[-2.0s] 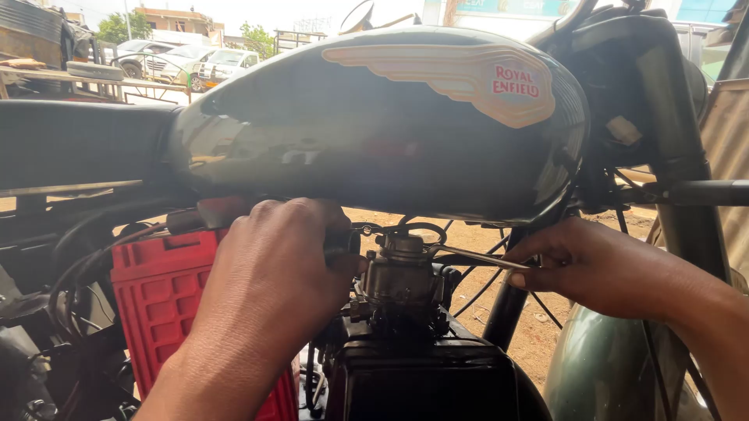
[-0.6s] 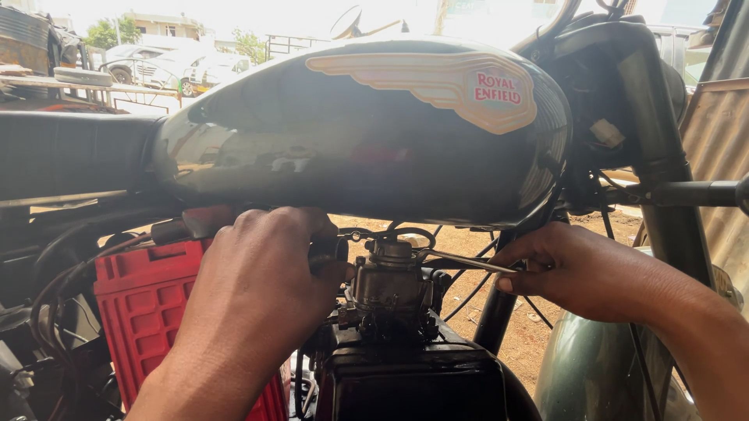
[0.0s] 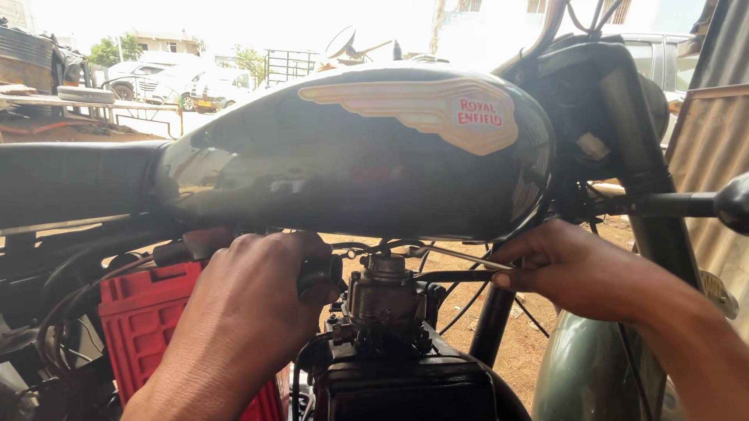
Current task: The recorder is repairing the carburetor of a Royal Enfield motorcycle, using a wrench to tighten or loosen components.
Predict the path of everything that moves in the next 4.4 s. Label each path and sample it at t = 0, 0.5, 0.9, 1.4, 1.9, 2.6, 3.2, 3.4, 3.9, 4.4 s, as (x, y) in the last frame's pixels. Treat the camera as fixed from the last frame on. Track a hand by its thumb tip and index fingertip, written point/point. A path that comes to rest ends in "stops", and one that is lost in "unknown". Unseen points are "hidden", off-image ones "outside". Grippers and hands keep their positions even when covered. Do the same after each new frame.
silver offset ring wrench: (474, 258) (477, 305) (469, 299) (459, 327) (465, 326) (486, 253) (486, 247) (482, 247) (484, 254) (483, 258)
left hand: (329, 289)/(319, 261) (328, 290)/(316, 265) (328, 287)/(320, 267) (334, 286)/(322, 265) (332, 285)/(322, 262) (346, 344)/(360, 325) (343, 344)/(353, 329) (354, 328)/(357, 310) (353, 341)/(370, 307) (364, 322)/(361, 305)
right hand: (489, 282)/(489, 271) (514, 329)/(494, 306) (504, 322)/(493, 297) (489, 347)/(469, 323) (486, 343)/(477, 309) (543, 279)/(536, 253) (540, 274)/(529, 242) (539, 277)/(534, 250) (539, 282)/(531, 258) (533, 283)/(525, 260)

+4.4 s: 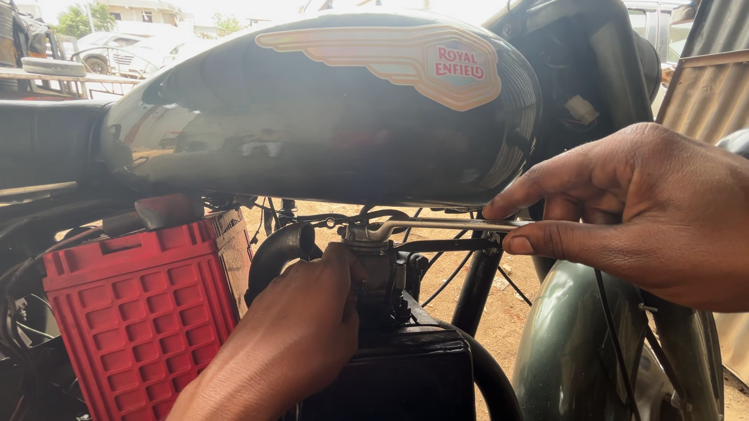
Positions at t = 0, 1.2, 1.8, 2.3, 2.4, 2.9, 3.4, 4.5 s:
silver offset ring wrench: (466, 225) (462, 228) (463, 236) stops
left hand: (340, 295)/(339, 278) (347, 318)/(369, 271) (356, 313)/(364, 272) (342, 284)/(354, 269) (338, 291)/(358, 270) (346, 283)/(354, 263) (342, 284)/(364, 263) (355, 298)/(361, 259)
right hand: (518, 249)/(510, 227) (494, 250)/(489, 223) (501, 257)/(497, 236) (489, 263)/(486, 236) (503, 260)/(490, 238) (486, 258)/(487, 238) stops

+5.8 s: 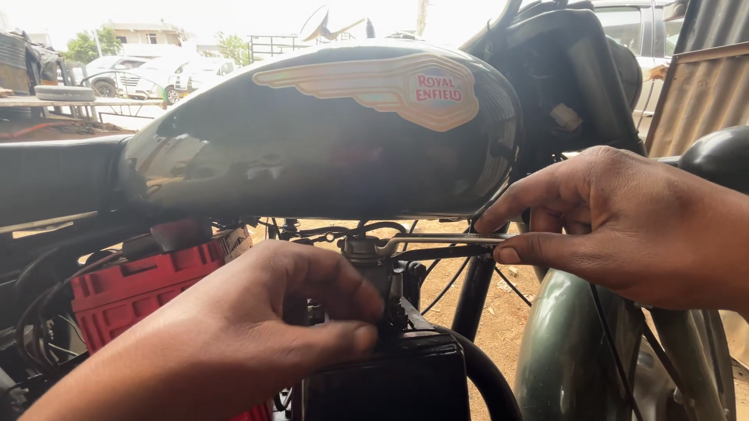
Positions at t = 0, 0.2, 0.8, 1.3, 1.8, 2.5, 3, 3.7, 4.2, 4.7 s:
silver offset ring wrench: (463, 239) (468, 238) (474, 232) (473, 221) (474, 224) (473, 225) (477, 221) (465, 224) (460, 239) (465, 239)
left hand: (367, 342)/(369, 324) (340, 319)/(323, 283) (347, 320)/(361, 289) (340, 318)/(346, 321) (320, 331)/(322, 305) (325, 321)/(316, 314) (325, 306)/(307, 313) (275, 389)/(304, 338) (369, 302)/(343, 305) (348, 299)/(353, 303)
right hand: (487, 256)/(484, 238) (505, 254)/(500, 238) (502, 250)/(495, 228) (521, 245)/(513, 219) (520, 249)/(513, 222) (525, 246)/(511, 220) (529, 245)/(515, 217) (499, 245)/(501, 213) (487, 254)/(493, 227) (495, 252)/(496, 226)

